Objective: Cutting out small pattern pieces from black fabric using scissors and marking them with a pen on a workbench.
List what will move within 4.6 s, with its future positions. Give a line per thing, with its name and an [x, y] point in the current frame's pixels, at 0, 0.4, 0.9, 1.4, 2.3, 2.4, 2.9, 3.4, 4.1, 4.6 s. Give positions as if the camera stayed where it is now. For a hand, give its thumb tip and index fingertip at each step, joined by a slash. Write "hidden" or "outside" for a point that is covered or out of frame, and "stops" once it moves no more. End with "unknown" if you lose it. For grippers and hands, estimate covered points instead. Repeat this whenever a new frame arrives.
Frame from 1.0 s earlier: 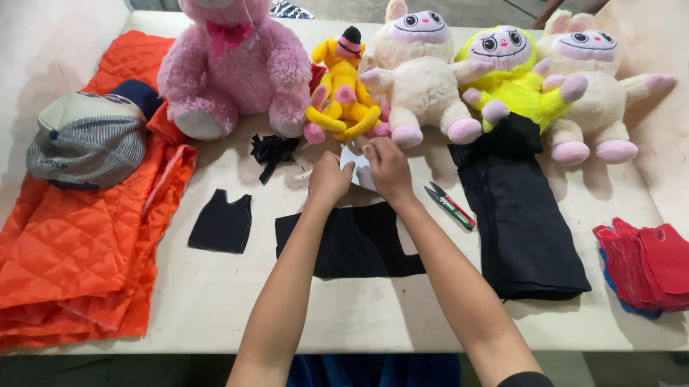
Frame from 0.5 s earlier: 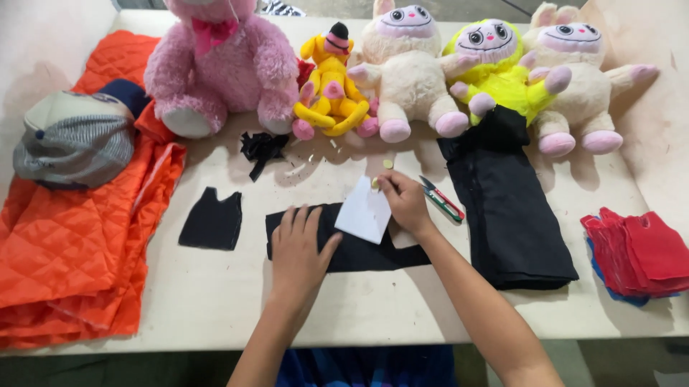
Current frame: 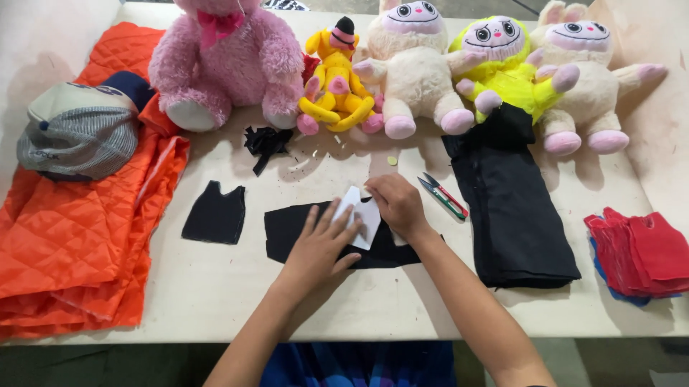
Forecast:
left hand: [363, 255]/[362, 220] [374, 239]/[377, 215] [379, 240]/[377, 216] [379, 240]/[377, 218] [386, 242]/[377, 215] [385, 242]/[380, 213] stops
right hand: [364, 187]/[364, 186] [403, 167]/[396, 169] [403, 165]/[394, 168] [402, 165]/[395, 167] [397, 170]/[394, 169] stops

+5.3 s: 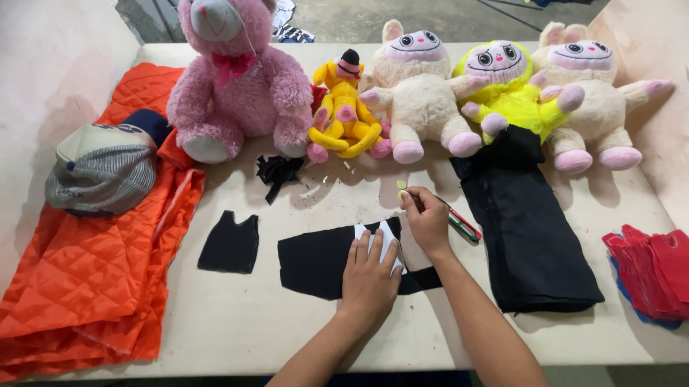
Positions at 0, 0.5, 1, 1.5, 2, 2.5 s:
small yellow tailor's chalk: [402, 195] [402, 195] [401, 197] [405, 196] [403, 200] [400, 208]
right hand: [405, 196]/[402, 195] [405, 196]/[402, 194] [404, 195]/[401, 196] [405, 195]/[404, 196] [405, 199]/[406, 203] [402, 209]/[403, 210]

